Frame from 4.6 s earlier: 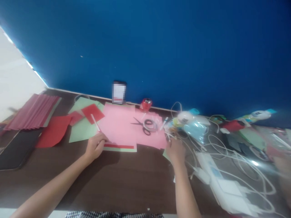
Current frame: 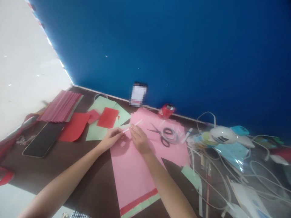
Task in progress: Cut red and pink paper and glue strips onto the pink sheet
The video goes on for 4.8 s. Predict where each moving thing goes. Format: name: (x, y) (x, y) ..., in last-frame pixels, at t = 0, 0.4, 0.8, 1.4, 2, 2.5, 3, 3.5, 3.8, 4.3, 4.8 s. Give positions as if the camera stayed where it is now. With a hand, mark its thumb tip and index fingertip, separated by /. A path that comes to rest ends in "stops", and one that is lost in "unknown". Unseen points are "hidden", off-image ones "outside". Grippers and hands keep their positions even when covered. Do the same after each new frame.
pink sheet with red and green border: (135, 170) (135, 170) (135, 170) (135, 170) (135, 170) (135, 170) (135, 170) (143, 169) (140, 167) stops
long red adhesive paper strip: (131, 127) (128, 131) (124, 129) (123, 130) (130, 128) (126, 129) (128, 133) (131, 128) (123, 128) (121, 128) hidden
left hand: (123, 132)/(123, 136) (123, 135)/(124, 138) (124, 137)/(127, 136) (124, 138)/(127, 138) (121, 133)/(123, 135) (120, 134)/(122, 136) (121, 136)/(122, 138) (129, 149)/(129, 137) (129, 148)/(129, 137) (129, 148)/(127, 137) (129, 147)/(122, 136)
right hand: (132, 133)/(128, 128) (130, 133)/(127, 129) (127, 135)/(124, 135) (128, 134)/(126, 137) (161, 122)/(159, 123) (162, 125)/(169, 116) (130, 132)/(127, 133) (133, 127)/(134, 131) (123, 130)/(126, 133) (122, 129)/(128, 129) (121, 129)/(128, 128)

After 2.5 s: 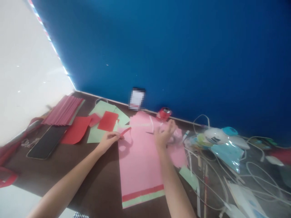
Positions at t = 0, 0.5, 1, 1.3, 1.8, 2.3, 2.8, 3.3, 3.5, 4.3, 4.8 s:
left hand: (120, 136)/(122, 138) (121, 138)/(122, 140) (128, 151)/(129, 139) (129, 150)/(129, 140) (128, 150)/(127, 139) (129, 149)/(122, 138) (129, 150)/(122, 136) stops
right hand: (160, 127)/(166, 119) (130, 134)/(127, 135) (132, 129)/(133, 133) (122, 132)/(126, 135) (121, 131)/(128, 131) (121, 131)/(127, 130) (121, 131)/(127, 130) (122, 131)/(127, 129) (122, 131)/(127, 131) (133, 130)/(137, 131) (134, 131)/(139, 133)

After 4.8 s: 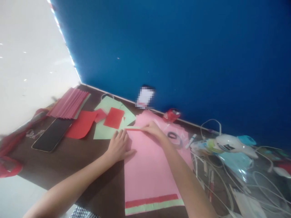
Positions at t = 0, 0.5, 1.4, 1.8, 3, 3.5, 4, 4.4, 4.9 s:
pink sheet with red and green border: (147, 168) (147, 168) (147, 168) (147, 168) (142, 163) stops
short red adhesive paper strip: (124, 119) (124, 119) (124, 119) (124, 119) (124, 119) (123, 120) (128, 122) (146, 148) (146, 143)
small red paper square: (114, 117) (114, 117) (114, 117) (114, 117) (114, 117) (106, 117) stops
left hand: (135, 149)/(128, 134) (135, 149)/(128, 134) (135, 149)/(127, 134) (135, 149)/(128, 134) (125, 134)/(122, 125) (124, 120)/(121, 122) (131, 121)/(129, 122) (146, 150)/(143, 152) (143, 143)/(141, 145)
right hand: (140, 130)/(145, 132) (139, 129)/(145, 132) (143, 130)/(145, 133) (148, 128)/(147, 127) (161, 150)/(158, 143) (161, 150)/(157, 142) (161, 150)/(157, 142) (150, 148)/(148, 145) (151, 140)/(151, 141)

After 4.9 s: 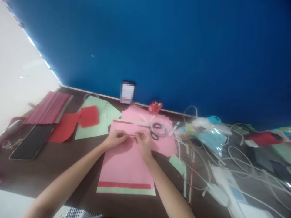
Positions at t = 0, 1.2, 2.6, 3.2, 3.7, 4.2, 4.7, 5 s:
short red adhesive paper strip: (131, 136) (128, 137) (130, 134) (131, 136) (138, 125) stops
left hand: (128, 136)/(127, 138) (126, 138)/(131, 140) (125, 135)/(127, 138) (126, 136)/(130, 135) (125, 131)/(129, 130) (127, 130)/(131, 129) (130, 129)/(133, 126) (130, 127)/(134, 122)
right hand: (135, 132)/(136, 133) (131, 138)/(129, 136) (158, 131)/(156, 125) (134, 135)/(135, 136) (139, 122)/(142, 122) (138, 122)/(141, 120) stops

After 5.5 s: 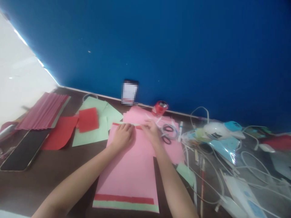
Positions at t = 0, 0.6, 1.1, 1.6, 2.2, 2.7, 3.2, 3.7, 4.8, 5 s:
left hand: (132, 131)/(135, 128) (133, 132)/(136, 127) (134, 132)/(137, 128) (134, 132)/(137, 128) (135, 132)/(137, 128) (134, 132)/(136, 128) (134, 133)/(136, 129) (134, 133)/(136, 129) (134, 137)/(135, 129) (132, 139)/(134, 128)
right hand: (142, 124)/(145, 121) (141, 125)/(144, 122) (141, 126)/(144, 122) (141, 127)/(142, 122) (141, 128)/(142, 122) (141, 127)/(142, 122) (141, 127)/(142, 122) (144, 131)/(139, 128) (148, 146)/(142, 143) (144, 149)/(137, 145)

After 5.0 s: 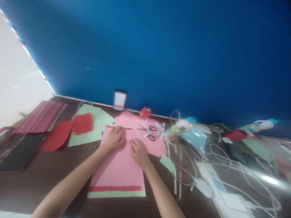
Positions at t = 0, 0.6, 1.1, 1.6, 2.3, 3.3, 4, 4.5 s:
pink sheet with red and green border: (119, 159) (120, 152) stops
small red paper square: (83, 124) (83, 124) (83, 124) (83, 122) (110, 131) (112, 141) (112, 133) (100, 122)
left hand: (124, 138)/(125, 129) (119, 133)/(121, 127) (116, 131)/(118, 128) (90, 126)/(90, 117) (105, 128)/(106, 127) (109, 136)/(111, 136) (103, 132)/(105, 133) (94, 128)/(93, 121)
right hand: (133, 146)/(128, 143) (131, 145)/(130, 135) (137, 143)/(133, 137) (137, 143)/(134, 137) (137, 143)/(133, 138) (134, 144)/(131, 139) (138, 141)/(136, 140) (144, 139)/(142, 137)

